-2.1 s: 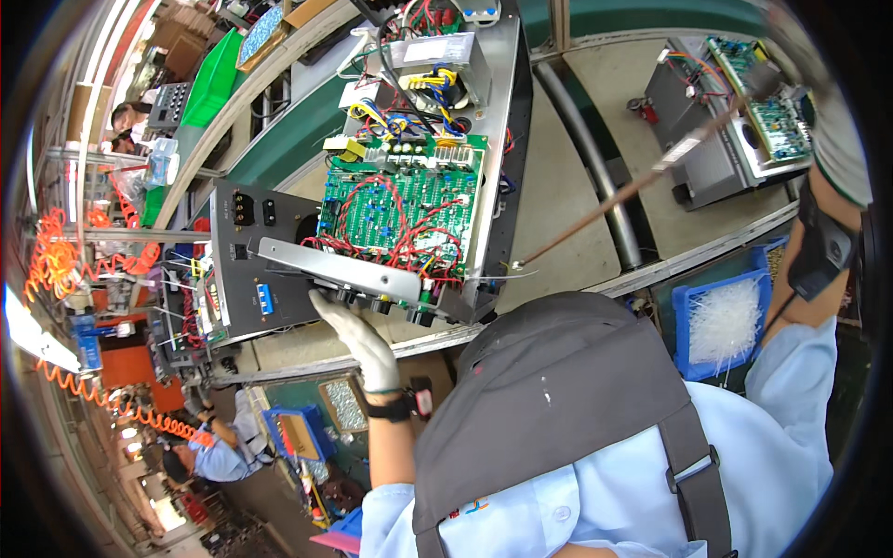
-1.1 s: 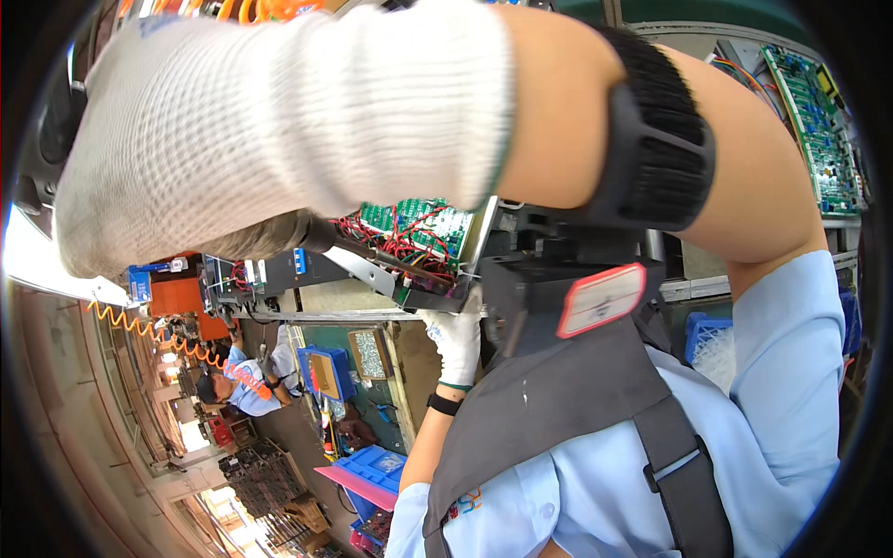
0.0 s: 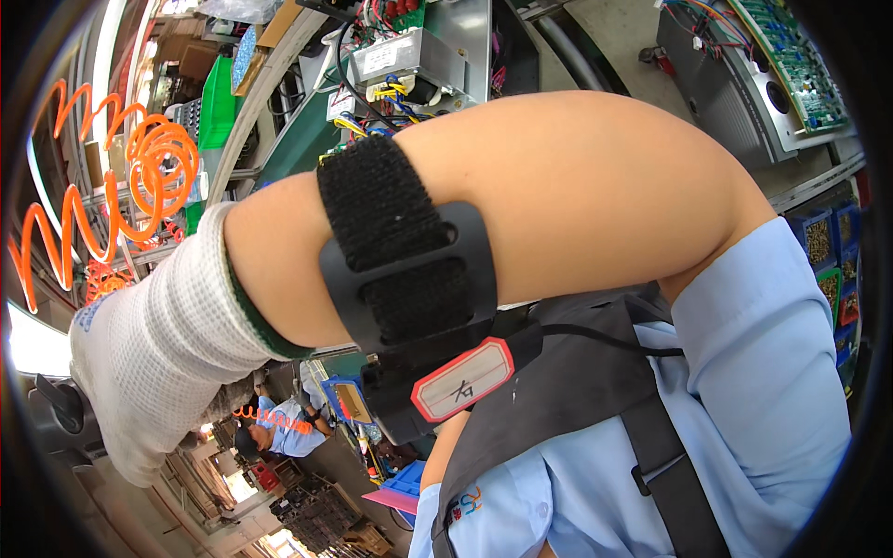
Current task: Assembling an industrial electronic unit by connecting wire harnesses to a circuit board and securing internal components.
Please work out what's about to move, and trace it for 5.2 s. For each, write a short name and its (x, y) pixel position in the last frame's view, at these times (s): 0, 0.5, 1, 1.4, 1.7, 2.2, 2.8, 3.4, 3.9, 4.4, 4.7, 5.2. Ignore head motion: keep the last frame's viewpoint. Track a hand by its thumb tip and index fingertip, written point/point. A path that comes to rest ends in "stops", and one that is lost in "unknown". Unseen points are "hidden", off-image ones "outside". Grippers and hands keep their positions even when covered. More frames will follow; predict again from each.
pneumatic screwdriver with long bit: (81, 416) (99, 376) (142, 364) (143, 362) (138, 363) (96, 388) (95, 402) (89, 389) (205, 10) outside (778, 497) (672, 304)
open MIG400 welder chassis: (412, 84) (406, 96) (406, 96) (406, 96) (406, 96) (406, 96) (406, 96) (406, 96) (423, 150) (400, 157) (388, 177) (388, 177)
small dark display module: hidden hidden hidden hidden hidden hidden hidden hidden (365, 277) (352, 272) (363, 272) (339, 270)
left hand: (472, 309)/(465, 295) (267, 378)/(276, 358) (142, 413)/(143, 416) (141, 415)/(137, 417) (144, 415)/(136, 420) (111, 441)/(83, 418) (112, 455)/(87, 438) (105, 448)/(82, 421) (392, 298)/(351, 290) (341, 268)/(317, 250) (348, 270)/(335, 256) (325, 272)/(307, 263)
right hand: (187, 469)/(189, 439) (165, 460)/(159, 417) (168, 426)/(137, 361) (179, 415)/(149, 351) (179, 414)/(151, 356) (170, 414)/(153, 371) (178, 426)/(180, 392) (192, 409)/(183, 369) unknown

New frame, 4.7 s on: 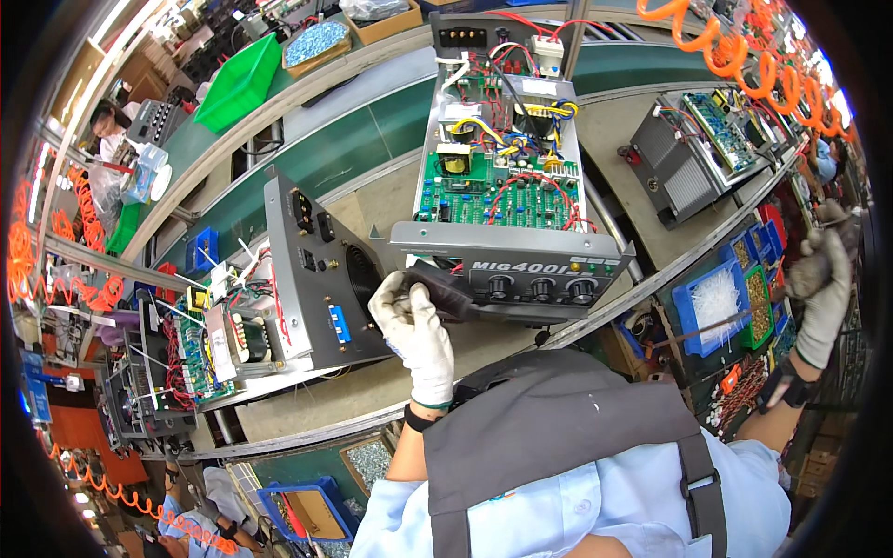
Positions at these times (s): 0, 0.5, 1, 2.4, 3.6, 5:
pneumatic screwdriver with long bit: (818, 265) (674, 310) (659, 308) (649, 313) hidden hidden
open MIG400 welder chassis: (505, 174) (505, 174) (505, 174) (478, 201) (464, 198) (464, 251)
small dark display module: (440, 292) (405, 287) (397, 288) hidden hidden hidden
left hand: (419, 287)/(395, 272) (390, 285)/(357, 273) (374, 289)/(328, 270) (367, 310)/(364, 298) (404, 356)/(389, 339) (497, 309)/(480, 292)
right hand: (825, 239)/(817, 218) (673, 301)/(668, 291) (653, 299)/(653, 294) (643, 314)/(644, 314) (593, 157)/(592, 141) (646, 347)/(643, 331)

